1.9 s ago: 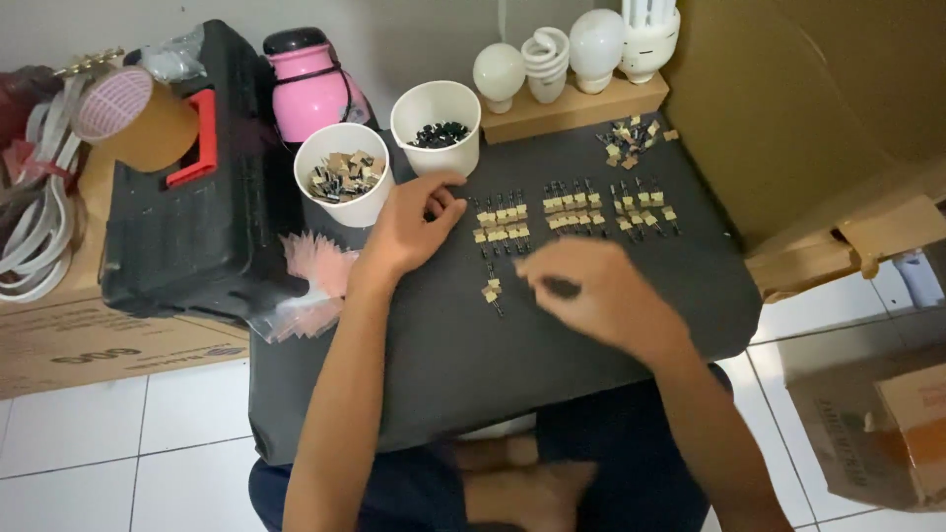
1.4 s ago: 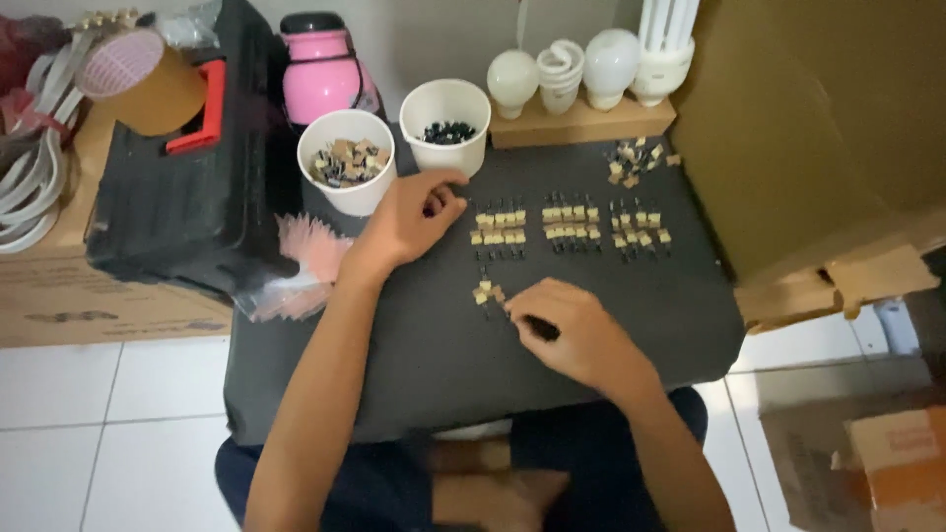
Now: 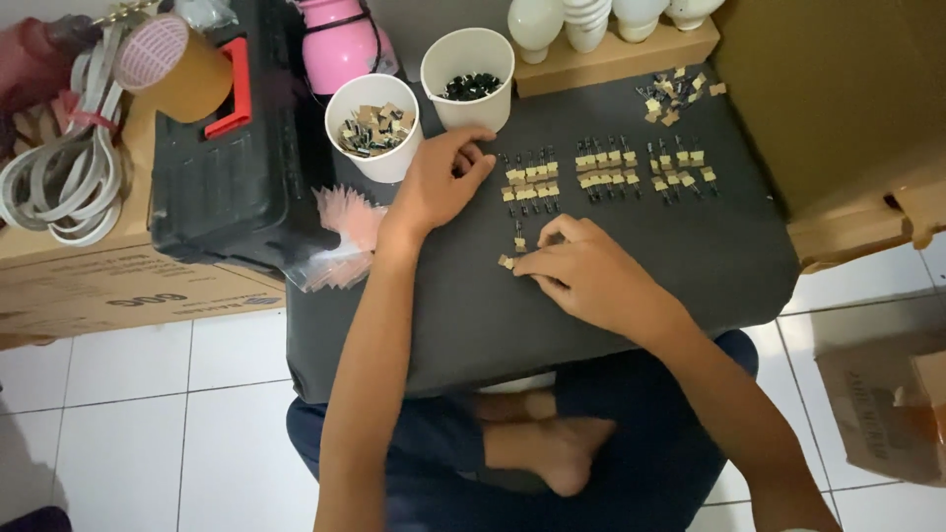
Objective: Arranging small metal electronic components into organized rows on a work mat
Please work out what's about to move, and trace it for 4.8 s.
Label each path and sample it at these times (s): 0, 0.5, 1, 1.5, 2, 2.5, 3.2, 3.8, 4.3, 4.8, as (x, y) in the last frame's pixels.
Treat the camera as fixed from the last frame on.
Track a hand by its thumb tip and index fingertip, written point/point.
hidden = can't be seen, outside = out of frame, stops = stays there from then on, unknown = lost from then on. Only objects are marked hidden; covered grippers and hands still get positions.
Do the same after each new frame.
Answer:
right hand: (534, 268)/(519, 269) (519, 291)/(517, 288) (519, 242)/(518, 241) (550, 184)/(559, 184) (641, 89)/(627, 88) (587, 169)/(577, 171) (558, 253)/(541, 262) (548, 228)/(537, 222) (552, 234)/(527, 233) (544, 240)/(528, 236)

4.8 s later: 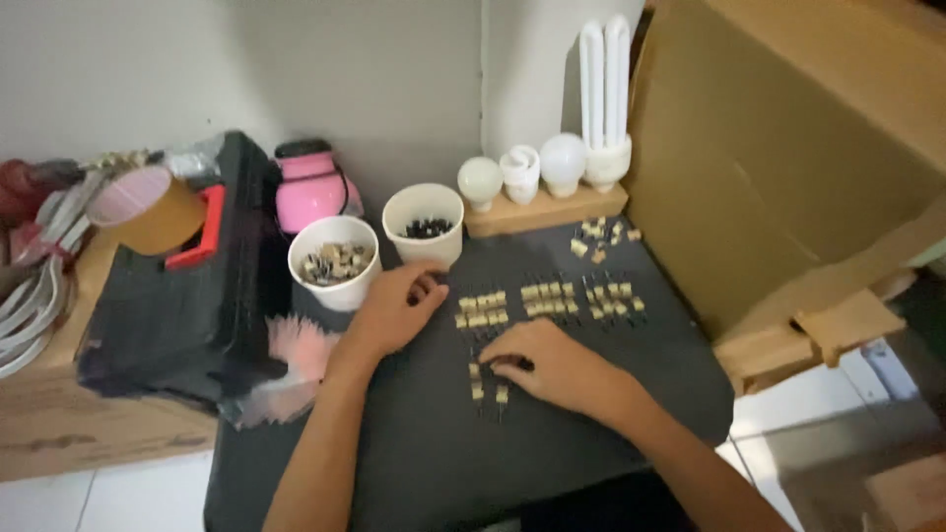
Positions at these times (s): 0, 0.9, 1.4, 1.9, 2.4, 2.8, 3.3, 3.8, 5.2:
small brass component with black pin: hidden hidden hidden hidden hidden (559, 254) (508, 362) stops
right hand: (495, 365)/(480, 361) (493, 354)/(481, 343) (497, 410)/(488, 391) (554, 296)/(550, 288) (572, 245)/(565, 228) (561, 243)/(557, 236) (505, 344)/(495, 347) (502, 346)/(494, 344) (548, 287)/(542, 286)

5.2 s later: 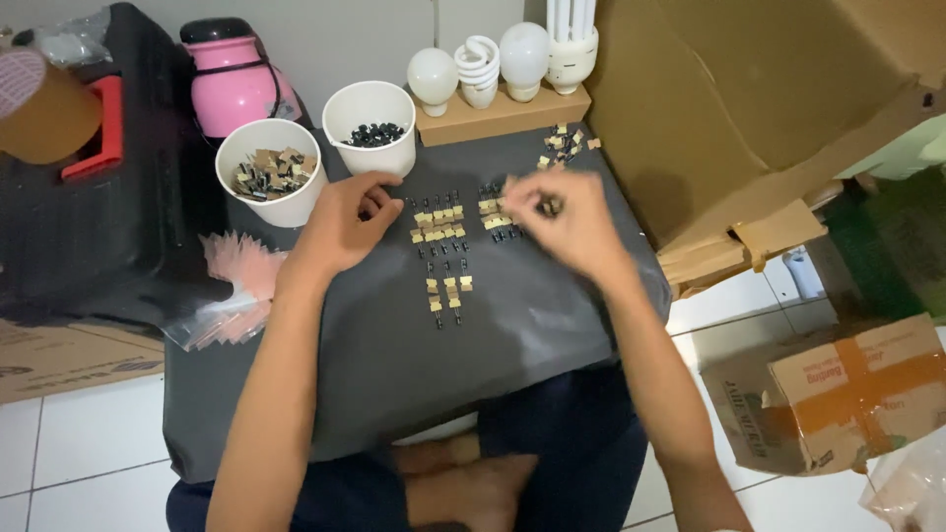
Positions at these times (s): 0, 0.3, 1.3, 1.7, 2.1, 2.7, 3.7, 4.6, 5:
small brass component with black pin: (507, 191) (471, 305) stops
small brass component with black pin: (542, 161) (542, 161) (542, 161) (543, 162) (534, 156) (497, 193) (484, 294) stops
right hand: (507, 202)/(501, 200) (472, 323)/(463, 322) (504, 272)/(503, 266) (551, 158)/(544, 145) (550, 148)/(537, 145) (516, 211)/(504, 204) (492, 306)/(486, 274) (546, 138)/(553, 130) (544, 136)/(546, 135)

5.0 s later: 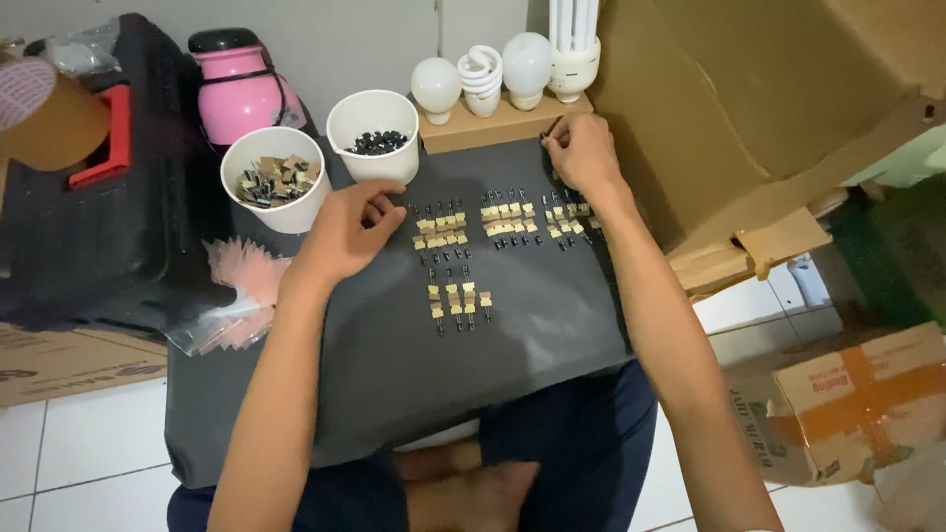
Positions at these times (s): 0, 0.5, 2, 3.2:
small brass component with black pin: (547, 136) (508, 198) (481, 279) (481, 279)
right hand: (546, 143)/(548, 142) (511, 198)/(496, 194) (460, 192)/(457, 190) (594, 138)/(574, 124)

